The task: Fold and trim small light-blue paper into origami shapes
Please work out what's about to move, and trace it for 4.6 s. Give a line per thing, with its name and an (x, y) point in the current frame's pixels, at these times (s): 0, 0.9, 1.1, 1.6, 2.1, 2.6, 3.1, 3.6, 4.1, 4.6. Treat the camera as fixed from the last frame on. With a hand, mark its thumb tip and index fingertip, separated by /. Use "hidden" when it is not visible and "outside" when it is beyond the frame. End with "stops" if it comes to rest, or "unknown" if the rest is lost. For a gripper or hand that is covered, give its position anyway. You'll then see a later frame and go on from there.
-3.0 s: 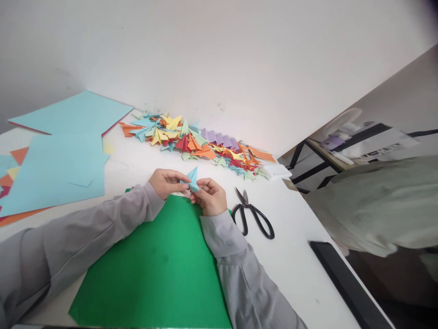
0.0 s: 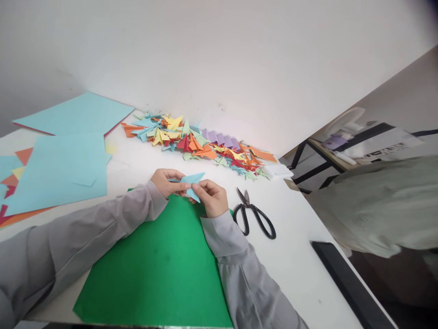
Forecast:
left hand: (195, 188)/(189, 181) (195, 192)/(191, 178) (195, 195)/(190, 179) (196, 191)/(190, 179) (194, 184)/(187, 179) (192, 181)/(186, 173) (193, 187)/(192, 168) (192, 187)/(191, 180) (192, 187)/(189, 182) (194, 189)/(188, 182)
right hand: (193, 184)/(195, 190) (192, 183)/(197, 194) (192, 184)/(198, 195) (192, 183)/(195, 192) (189, 184)/(190, 191) (190, 186)/(195, 180) (192, 187)/(194, 178) (190, 188)/(193, 181) (190, 187)/(192, 185) (189, 188)/(194, 182)

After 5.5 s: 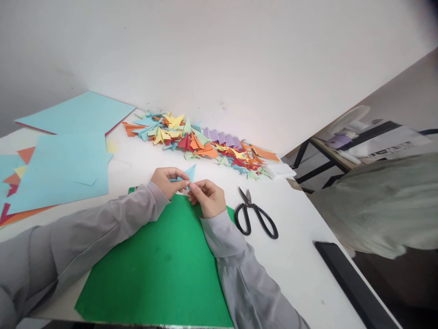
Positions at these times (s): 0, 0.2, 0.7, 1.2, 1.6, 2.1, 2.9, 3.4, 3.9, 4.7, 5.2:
small light-blue folded origami paper: (190, 175) (191, 175) (193, 179) (192, 179) (193, 178) (194, 178) (190, 175) (188, 176) (194, 176) (200, 184) (198, 184)
left hand: (191, 182)/(188, 180) (193, 183)/(189, 181) (192, 189)/(192, 179) (192, 192)/(192, 179) (191, 187)/(189, 179) (193, 185)/(189, 179) (193, 181)/(186, 175) (193, 186)/(186, 175) (195, 190)/(191, 178) (196, 193)/(192, 181) (194, 182)/(195, 181)
right hand: (190, 183)/(191, 187) (191, 183)/(192, 189) (191, 183)/(193, 190) (191, 182)/(192, 190) (192, 182)/(193, 189) (185, 189)/(189, 193) (193, 180)/(191, 190) (197, 178)/(192, 191) (194, 180)/(193, 188) (192, 182)/(192, 188) (198, 178)/(197, 190)

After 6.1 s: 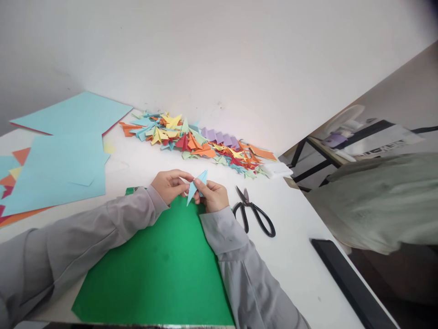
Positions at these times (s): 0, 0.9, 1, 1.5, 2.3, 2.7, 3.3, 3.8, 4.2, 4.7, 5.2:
left hand: (193, 187)/(195, 180) (191, 190)/(197, 190) (190, 189)/(197, 190) (192, 187)/(192, 185) (193, 188)/(183, 181) (193, 185)/(182, 181) (194, 191)/(192, 180) (194, 188)/(194, 184) (193, 191)/(194, 186) (183, 179)/(195, 185) (193, 189)/(195, 185)
right hand: (195, 178)/(195, 193) (196, 180)/(200, 192) (196, 180)/(200, 191) (193, 181)/(197, 191) (191, 185)/(193, 192) (189, 188)/(191, 191) (190, 186)/(192, 185) (189, 188)/(191, 184) (187, 193)/(189, 186) (188, 193)/(190, 187) (189, 195)/(189, 190)

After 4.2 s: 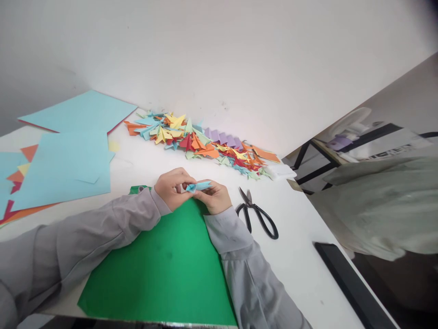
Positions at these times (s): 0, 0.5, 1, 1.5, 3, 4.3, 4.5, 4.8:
left hand: (197, 191)/(198, 186) (188, 179)/(199, 185) (197, 190)/(199, 185) (196, 190)/(198, 185) (196, 187)/(192, 183) (202, 190)/(194, 185) (202, 190)/(194, 184) (203, 194)/(196, 186)
right hand: (191, 193)/(193, 186) (193, 193)/(194, 187) (193, 195)/(193, 190) (196, 188)/(197, 192) stops

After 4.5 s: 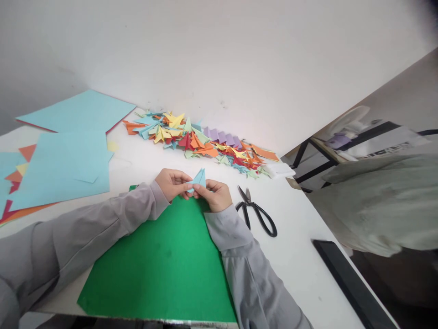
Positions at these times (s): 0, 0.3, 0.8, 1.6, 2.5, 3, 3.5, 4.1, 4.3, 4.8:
small light-blue folded origami paper: (198, 180) (200, 180) (199, 185) (201, 183) (203, 184) (200, 187) (200, 189) (199, 183) stops
left hand: (200, 189)/(193, 182) (202, 192)/(195, 184) (197, 198)/(194, 187) (201, 190)/(192, 180) (199, 184)/(192, 186) (198, 195)/(195, 189) (201, 197)/(197, 190) (202, 190)/(193, 184) (200, 186)/(193, 179) (198, 187)/(199, 180)
right hand: (193, 185)/(194, 191) (195, 186)/(195, 190) (192, 186)/(196, 195) (197, 179)/(198, 190) (198, 180)/(199, 185) (196, 179)/(198, 192) (196, 179)/(196, 194) (194, 182)/(195, 193) (199, 177)/(196, 190) (199, 179)/(199, 184)

